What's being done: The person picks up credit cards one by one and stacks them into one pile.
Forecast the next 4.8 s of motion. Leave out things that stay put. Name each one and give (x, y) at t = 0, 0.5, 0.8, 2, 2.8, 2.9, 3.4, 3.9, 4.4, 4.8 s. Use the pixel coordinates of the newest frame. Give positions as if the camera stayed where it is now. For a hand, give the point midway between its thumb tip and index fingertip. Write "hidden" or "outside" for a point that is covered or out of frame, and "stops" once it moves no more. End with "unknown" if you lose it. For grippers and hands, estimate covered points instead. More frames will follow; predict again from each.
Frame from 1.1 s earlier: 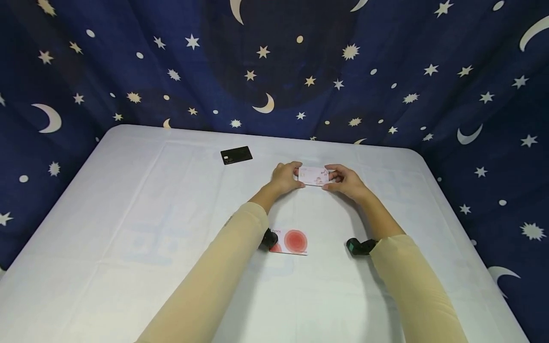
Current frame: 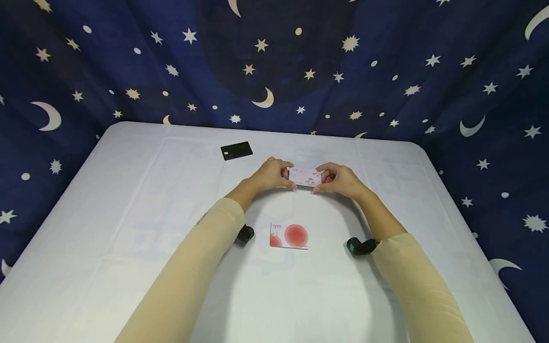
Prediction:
pale pink floral card: (305, 177) (298, 180) (297, 182) (291, 203) (292, 225) (292, 225) (291, 230) (290, 233) stops
left hand: (304, 176) (297, 179) (294, 181) (285, 206) (287, 227) (287, 228) (286, 233) stops
right hand: (325, 180) (319, 182) (317, 184) (313, 208) (315, 231) (316, 231) (314, 237) (312, 240) stops

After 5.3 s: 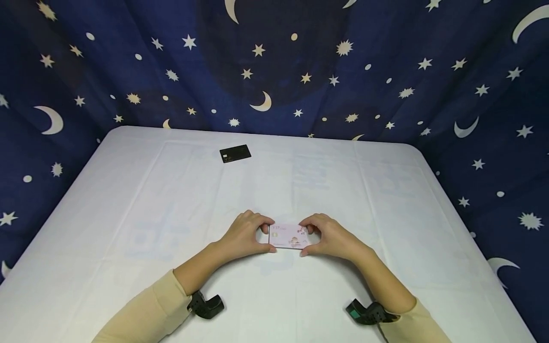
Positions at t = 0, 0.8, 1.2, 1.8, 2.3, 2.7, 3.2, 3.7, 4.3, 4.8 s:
glossy black chip card: (235, 153) (235, 153) (235, 153) (235, 153) (235, 153) (235, 153) (235, 153) (235, 153) (238, 157) (246, 162)
left hand: (283, 238) (283, 238) (281, 232) (269, 207) (255, 184) (240, 169) (235, 162) (237, 160) (240, 161) (248, 168)
right hand: (309, 243) (309, 242) (313, 232) (309, 207) (294, 183) (280, 169) (268, 161) (257, 159) (257, 162) (266, 169)

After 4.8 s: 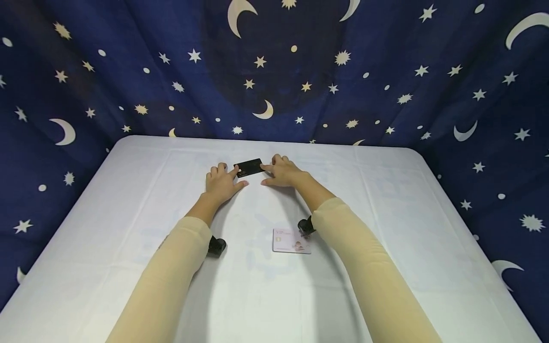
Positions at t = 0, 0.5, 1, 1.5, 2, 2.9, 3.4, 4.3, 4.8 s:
glossy black chip card: (249, 168) (255, 170) (260, 176) (261, 177) (261, 176) (261, 178) (262, 178) (261, 179) (260, 184)
left hand: (251, 173) (257, 177) (261, 181) (258, 177) (257, 176) (258, 178) (258, 177) (259, 179) (258, 185)
right hand: (269, 174) (276, 179) (283, 186) (281, 176) (281, 174) (282, 177) (283, 177) (280, 179) (281, 186)

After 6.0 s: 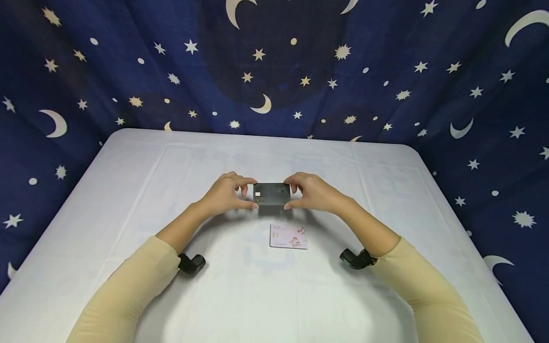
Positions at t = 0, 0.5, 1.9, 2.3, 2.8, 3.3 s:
glossy black chip card: (272, 194) (281, 206) (290, 230) (290, 234) stops
left hand: (265, 197) (272, 210) (283, 233) stops
right hand: (294, 197) (305, 211) (313, 236) (312, 239) stops

